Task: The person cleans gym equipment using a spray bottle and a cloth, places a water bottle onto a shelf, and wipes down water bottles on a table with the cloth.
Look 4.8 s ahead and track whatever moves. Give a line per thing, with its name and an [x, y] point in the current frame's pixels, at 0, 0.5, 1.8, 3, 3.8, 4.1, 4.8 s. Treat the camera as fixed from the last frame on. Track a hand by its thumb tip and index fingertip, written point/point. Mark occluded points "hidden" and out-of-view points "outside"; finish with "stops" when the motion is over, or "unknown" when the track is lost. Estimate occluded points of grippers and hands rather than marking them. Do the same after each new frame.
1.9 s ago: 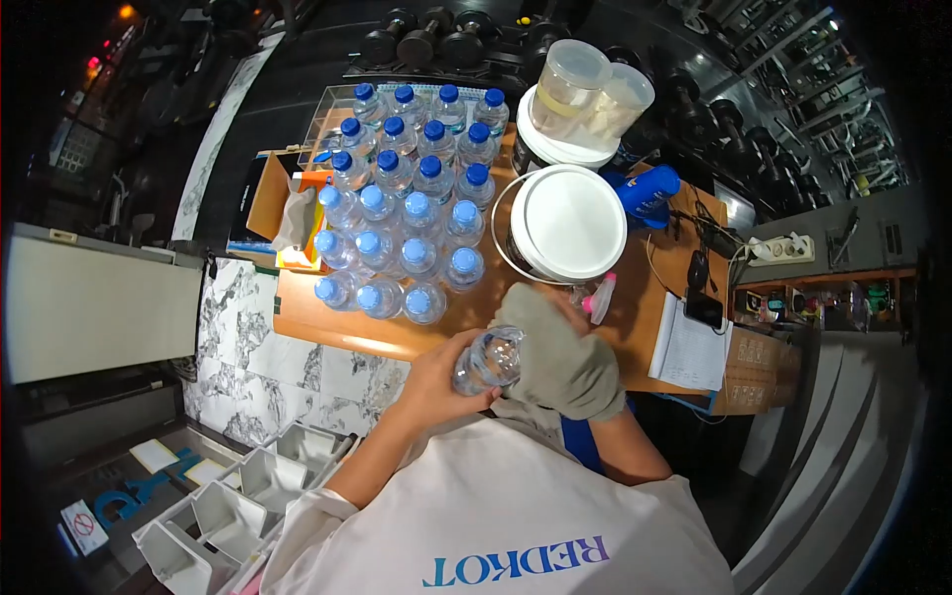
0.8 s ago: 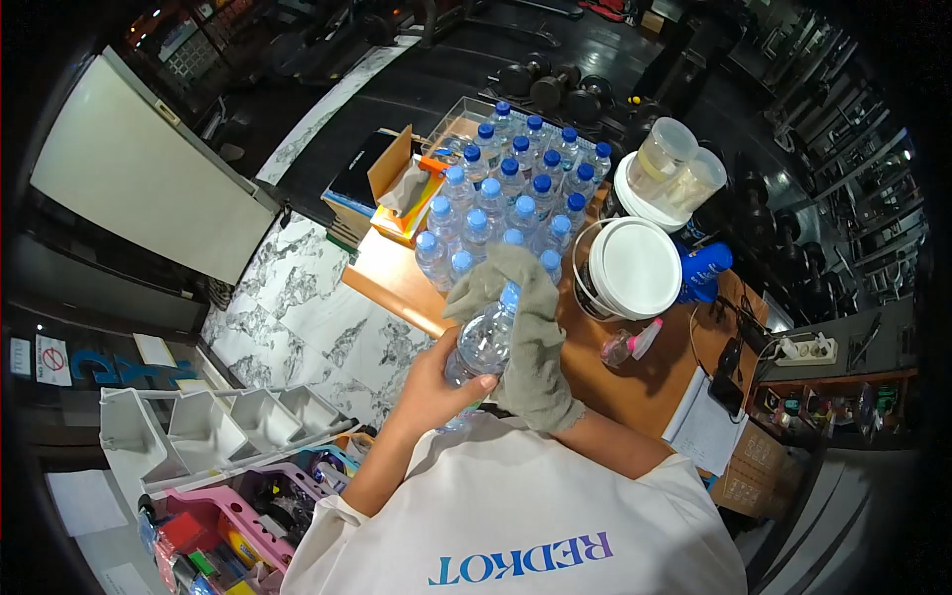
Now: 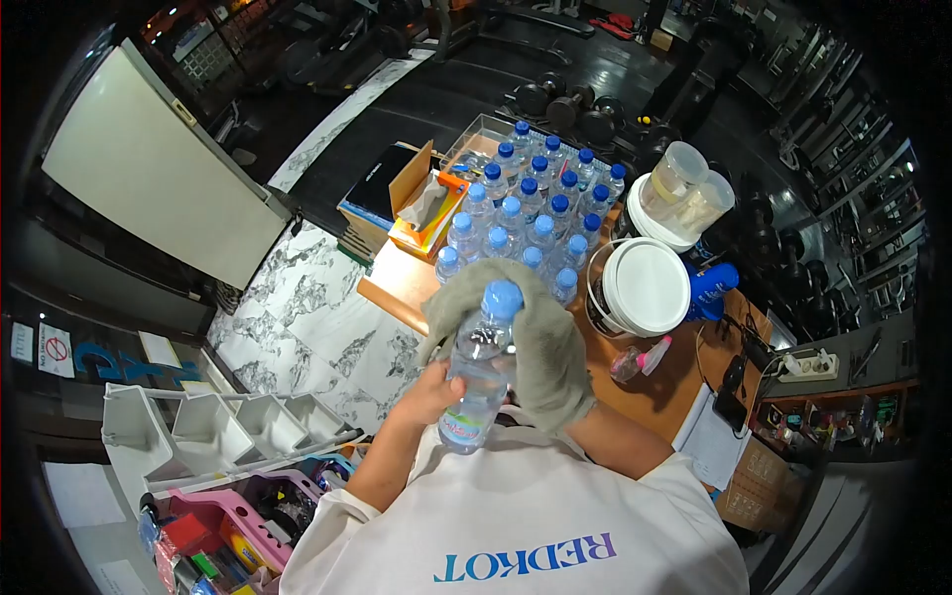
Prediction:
clear water bottle with light blue cap: [480, 366] [491, 326] [488, 295] [445, 271] [471, 314] [471, 299] [359, 315]
gray-green cleaning cloth: [538, 342] [545, 328] [539, 317] [468, 326] [529, 311] [523, 335] [468, 369]
left hand: [458, 383]/[497, 356] [489, 365]/[464, 308] [490, 353]/[446, 301] [434, 351]/[427, 314] [424, 355]/[451, 322] [450, 360]/[441, 312] [344, 367]/[393, 300]
right hand: [493, 319]/[508, 267] [512, 280]/[510, 249] [491, 297]/[508, 250] [424, 357]/[409, 318] [495, 285]/[504, 252] [478, 323]/[489, 290] [429, 381]/[423, 330]

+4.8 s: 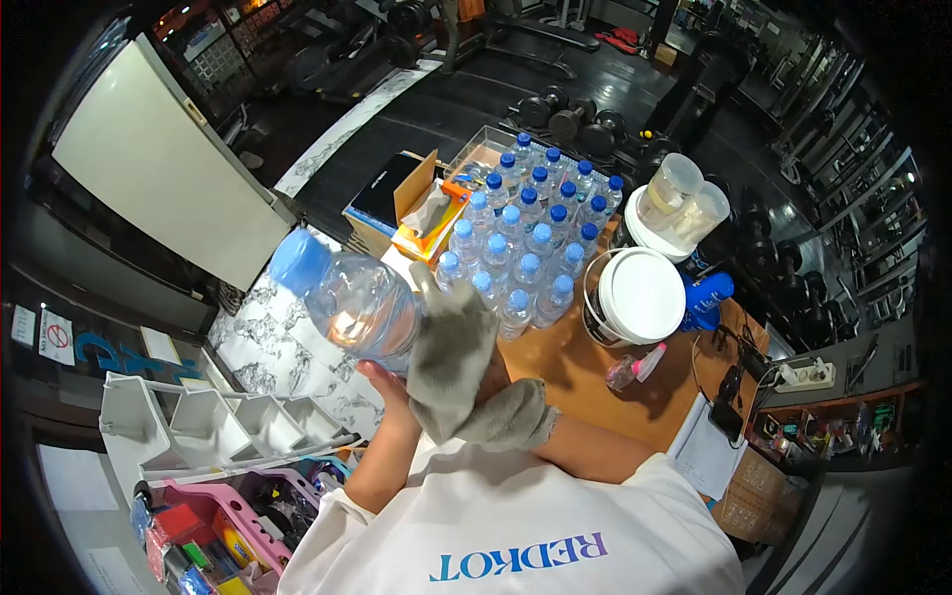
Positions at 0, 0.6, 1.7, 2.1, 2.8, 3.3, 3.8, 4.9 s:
clear water bottle with light blue cap: [361, 309] [445, 319] [461, 312] [443, 313] [435, 326] [388, 314] [358, 317] [343, 326]
gray-green cleaning cloth: [464, 364] [499, 364] [510, 346] [503, 357] [569, 294] [486, 372] [486, 382] [443, 386]
left hand: [345, 357]/[394, 298] [385, 327]/[436, 286] [413, 337]/[448, 312] [408, 356]/[450, 310] [390, 325]/[448, 312] [338, 354]/[382, 294] [313, 355]/[369, 264] [337, 344]/[355, 295]
right hand: [426, 374]/[422, 326] [455, 336]/[454, 302] [475, 339]/[481, 314] [485, 363]/[474, 338] [549, 269]/[560, 240] [448, 351]/[436, 320] [443, 370]/[447, 315] [404, 396]/[380, 365]

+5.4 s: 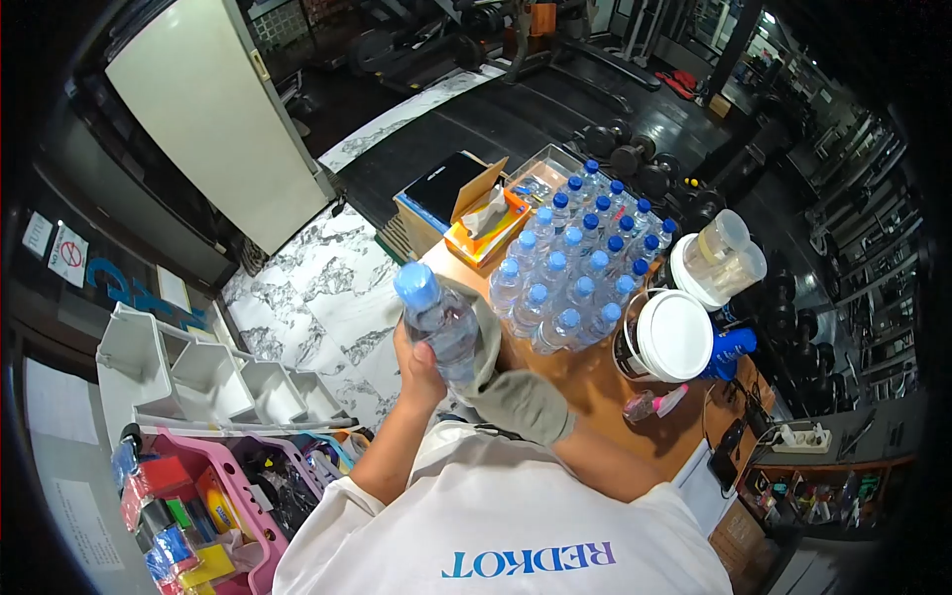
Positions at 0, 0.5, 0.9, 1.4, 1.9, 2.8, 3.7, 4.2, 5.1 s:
clear water bottle with light blue cap: [445, 327] [505, 328] [507, 337] [488, 292] [503, 310] [413, 284] [380, 292] [327, 305] [296, 309]
gray-green cleaning cloth: [506, 379] [546, 366] [541, 376] [526, 350] [503, 354] [506, 378] [484, 365] [456, 383] [428, 337]
left hand: [420, 345]/[433, 287] [495, 317]/[496, 285] [495, 329]/[485, 299] [468, 339]/[472, 297] [478, 371]/[482, 337] [448, 340]/[402, 273] [397, 326]/[375, 270] [288, 304]/[341, 277] [303, 308]/[289, 286]
right hand: [461, 375]/[468, 311] [502, 333]/[534, 287] [499, 341]/[534, 284] [476, 360]/[500, 302] [485, 358]/[477, 342] [468, 364]/[467, 314] [395, 312]/[402, 283] [403, 356]/[397, 317] [338, 336]/[326, 294]

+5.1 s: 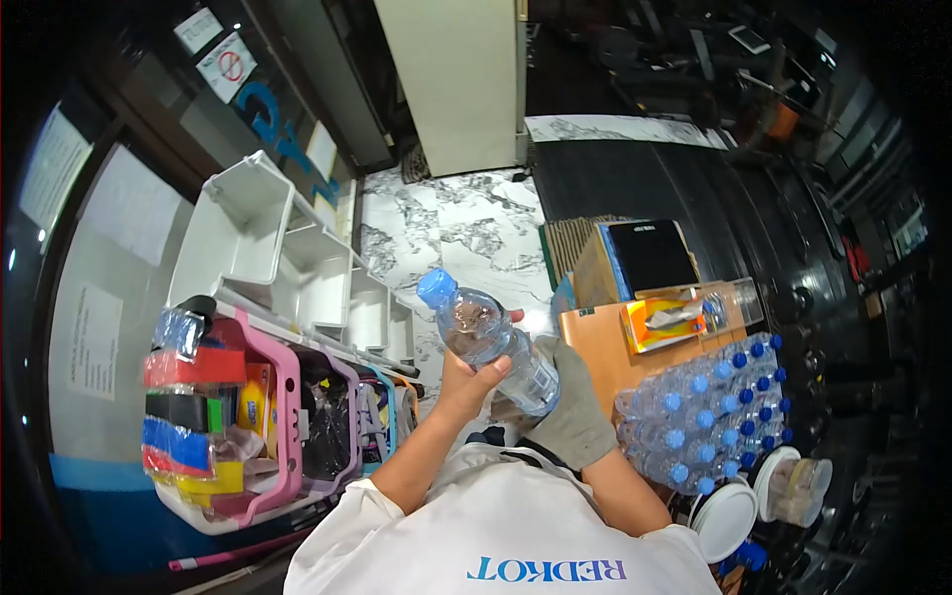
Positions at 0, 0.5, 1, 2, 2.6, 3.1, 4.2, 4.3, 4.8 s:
clear water bottle with light blue cap: [494, 345] [452, 370] [502, 381] [529, 384] [539, 369] [413, 339] [215, 188] [203, 191] [185, 278]
gray-green cleaning cloth: [568, 409] [550, 412] [580, 416] [597, 355] [600, 362] [600, 362] hidden hidden hidden
left hand: [508, 358]/[495, 307] [477, 381]/[446, 329] [530, 403]/[495, 350] [552, 410]/[530, 354] [540, 397]/[509, 318] [427, 373]/[393, 330] [258, 237]/[209, 224] [251, 244]/[203, 234] [253, 281]/[218, 284]
right hand: [516, 395]/[532, 348] [524, 392]/[519, 374] [572, 384]/[568, 374] [612, 368]/[616, 349] [530, 389]/[542, 337] [402, 348]/[404, 299] [214, 203]/[206, 164] [200, 211]/[191, 176] [176, 285]/[167, 265]

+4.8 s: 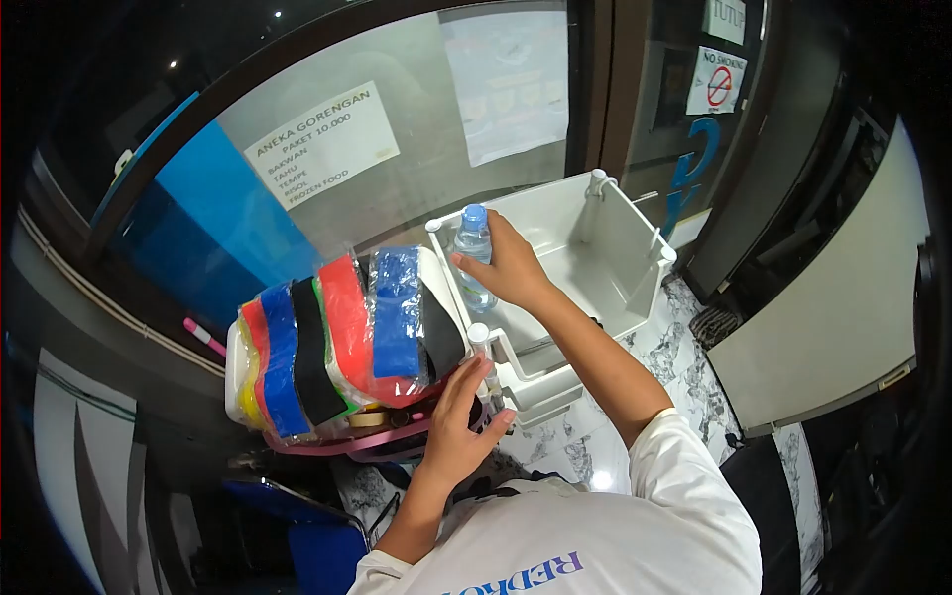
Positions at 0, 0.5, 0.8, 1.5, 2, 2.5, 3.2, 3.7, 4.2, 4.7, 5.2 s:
black-handled scissors: hidden hidden hidden [555, 340] [555, 345] [560, 315] [425, 470] [370, 431] [366, 426] [357, 432] hidden
left hand: [511, 408]/[487, 357] [502, 411]/[489, 374] [496, 409]/[486, 374] [488, 416]/[482, 385] [500, 440]/[499, 417] [482, 453]/[477, 428] [443, 497]/[446, 481] [395, 495]/[397, 479] [350, 467]/[349, 452] [357, 467]/[356, 452] [401, 473]/[407, 455]
right hand: [457, 255]/[476, 213] [458, 256]/[476, 211] [452, 257]/[475, 213] [524, 321]/[522, 298] [546, 346]/[547, 339] [565, 317]/[564, 313] [420, 457]/[416, 446] [354, 398]/[358, 385] [374, 417]/[375, 408] [376, 434]/[369, 425] [456, 468]/[454, 456]

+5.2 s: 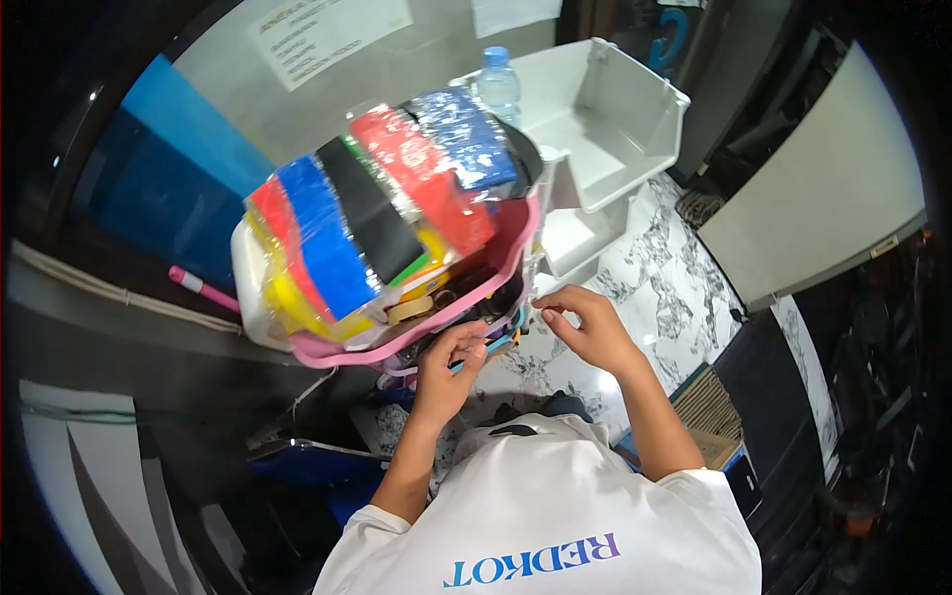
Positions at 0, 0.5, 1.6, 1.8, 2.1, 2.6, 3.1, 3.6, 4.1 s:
gray-green cleaning cloth: hidden hidden [641, 533] [639, 523] outside outside outside outside outside
left hand: [482, 344]/[481, 322] [618, 356]/[623, 338] [629, 533]/[638, 529] [656, 518]/[653, 507] outside/[666, 580] [655, 565]/[655, 563] [610, 582]/[638, 577] outside outside
right hand: [549, 313]/[540, 302] [661, 358]/[656, 348] [582, 586]/[589, 578] [575, 593]/[581, 585] [605, 590]/[611, 575] outside outside outside outside

